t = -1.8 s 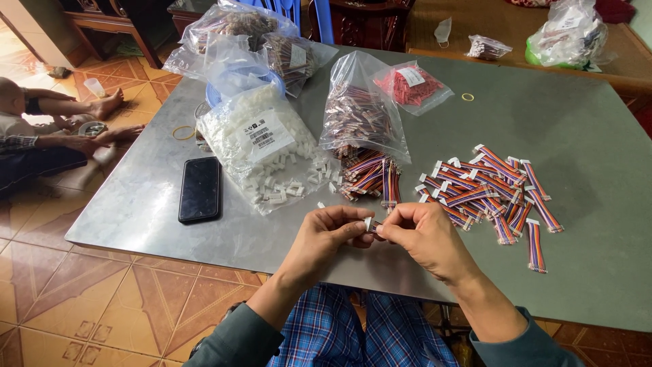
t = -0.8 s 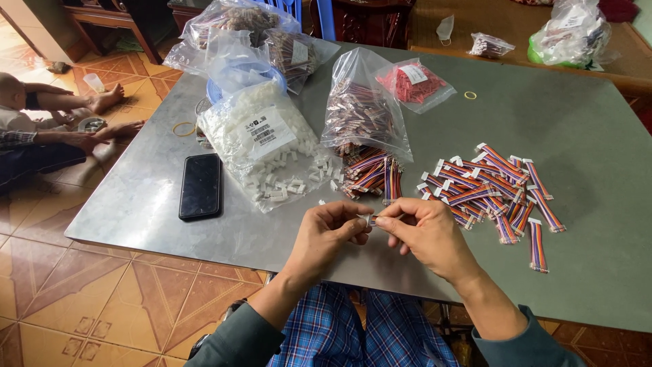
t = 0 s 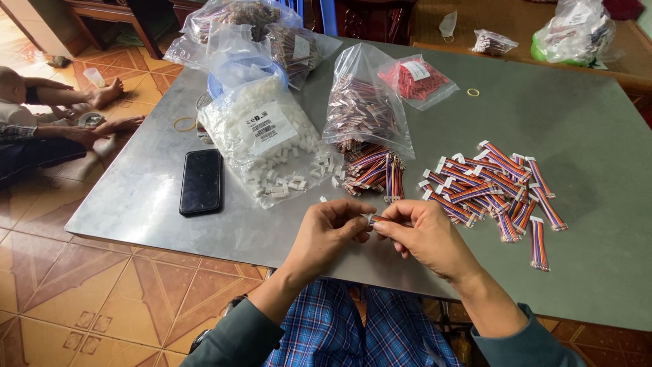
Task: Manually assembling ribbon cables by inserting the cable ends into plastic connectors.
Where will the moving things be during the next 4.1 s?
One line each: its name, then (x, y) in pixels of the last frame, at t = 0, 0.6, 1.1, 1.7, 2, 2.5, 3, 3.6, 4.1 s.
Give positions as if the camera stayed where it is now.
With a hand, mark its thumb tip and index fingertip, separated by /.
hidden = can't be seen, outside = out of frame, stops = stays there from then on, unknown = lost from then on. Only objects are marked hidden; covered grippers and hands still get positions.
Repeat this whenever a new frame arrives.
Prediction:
striped ribbon cable: (381, 219) (375, 219) (376, 214) hidden hidden hidden (414, 217) (438, 219) (451, 223)
small white plastic connector: (370, 220) (367, 217) (367, 212) (368, 220) (378, 217) (394, 214) (408, 210) (429, 213) (440, 214)
left hand: (365, 222)/(371, 209) (362, 218)/(368, 207) (362, 208)/(370, 201) (368, 207)/(372, 219) (369, 209)/(373, 225) (365, 206)/(368, 222) (393, 218)/(381, 225) (379, 197)/(371, 192) (360, 211)/(363, 201)
right hand: (377, 227)/(378, 232) (373, 221)/(373, 222) (377, 215)/(375, 220) (371, 216)/(366, 228) (372, 217)/(367, 229) (366, 222)/(365, 228) (404, 216)/(404, 220) (424, 207)/(426, 209) (433, 206)/(435, 207)

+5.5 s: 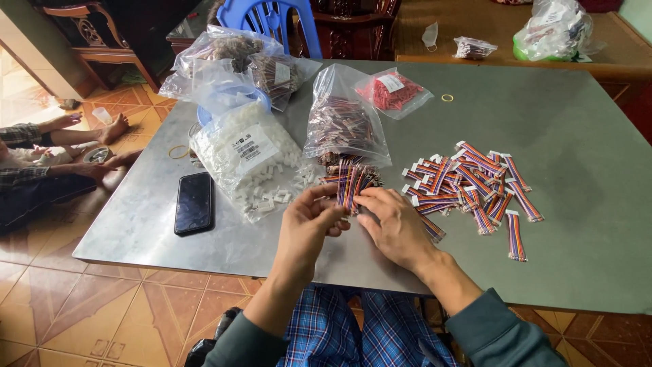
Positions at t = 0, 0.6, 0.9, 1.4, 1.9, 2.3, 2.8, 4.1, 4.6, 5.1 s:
striped ribbon cable: (344, 191) (350, 218) (357, 231) (346, 255) (356, 259) (359, 259) hidden (357, 221) (363, 223) (364, 226)
left hand: (341, 210)/(338, 187) (350, 241)/(337, 210) (359, 252)/(350, 218) (345, 238)/(340, 243) (344, 233)/(340, 237) (342, 236)/(342, 239) (341, 223)/(336, 233) (340, 220)/(342, 215) (340, 217)/(345, 212) (343, 221)/(347, 215)
right hand: (358, 214)/(356, 202) (343, 235)/(343, 236) (351, 226)/(348, 221) (333, 248)/(337, 258) (338, 246)/(346, 258) (340, 246)/(348, 258) (340, 236)/(345, 244) (352, 222)/(352, 231) (353, 224)/(353, 232) (355, 224)/(355, 235)

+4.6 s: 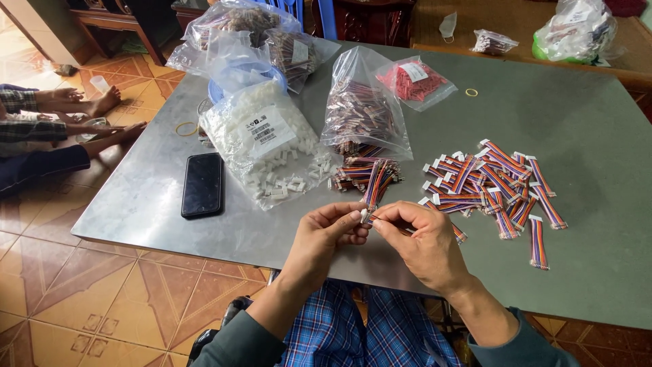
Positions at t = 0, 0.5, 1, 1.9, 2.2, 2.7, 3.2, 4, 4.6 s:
striped ribbon cable: (387, 221) (389, 225) (380, 228) (379, 229) (380, 230) (375, 227) (375, 227) (381, 224) (383, 227)
small white plastic connector: (364, 214) (367, 218) (369, 223) (371, 227) (370, 227) (367, 226) stops
left hand: (361, 212)/(365, 207) (364, 217)/(367, 211) (367, 221)/(370, 213) (369, 225)/(371, 216) (366, 231)/(368, 218) stops
right hand: (377, 221)/(376, 229) (379, 222)/(378, 234) (380, 227)/(382, 240) (382, 228)/(385, 242) (382, 232)/(385, 244) (377, 231)/(379, 241) (380, 230)/(377, 238) (370, 231)/(379, 237) (366, 234)/(377, 235)

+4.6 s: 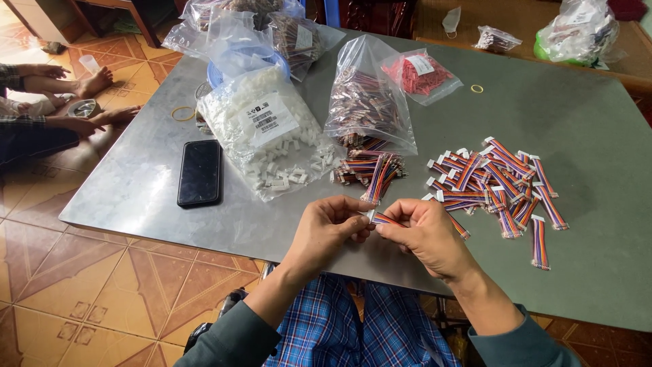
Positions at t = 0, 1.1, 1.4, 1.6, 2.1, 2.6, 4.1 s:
left hand: (368, 221)/(371, 209) (368, 222)/(374, 209) (367, 221)/(373, 208) (367, 222)/(374, 210) (363, 221)/(372, 208) (362, 220)/(369, 208) (370, 205)/(371, 220)
right hand: (370, 228)/(381, 230) (379, 221)/(380, 221) (378, 220)/(379, 224) (374, 223)/(380, 223) (372, 225)/(375, 224) (371, 223)/(372, 231) (373, 210)/(368, 221)

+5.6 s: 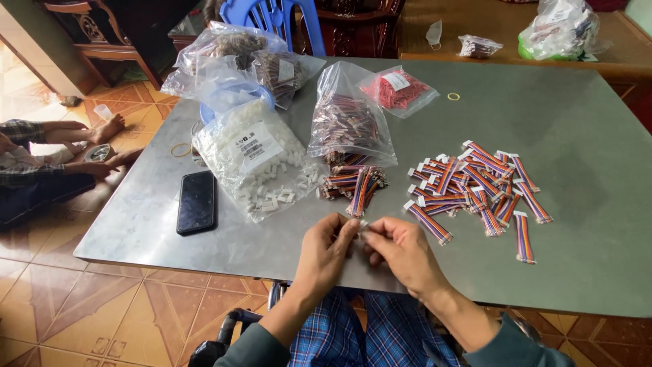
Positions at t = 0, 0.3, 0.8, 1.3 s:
striped ribbon cable: (371, 232) (395, 241) (390, 240) (422, 210)
small white plastic connector: (363, 224) (381, 215) (376, 216) (404, 202)
left hand: (357, 219)/(357, 238) (362, 208)/(345, 204) stops
right hand: (363, 234)/(359, 241) (381, 227)/(377, 230) (376, 227)/(373, 226) (410, 213)/(412, 210)

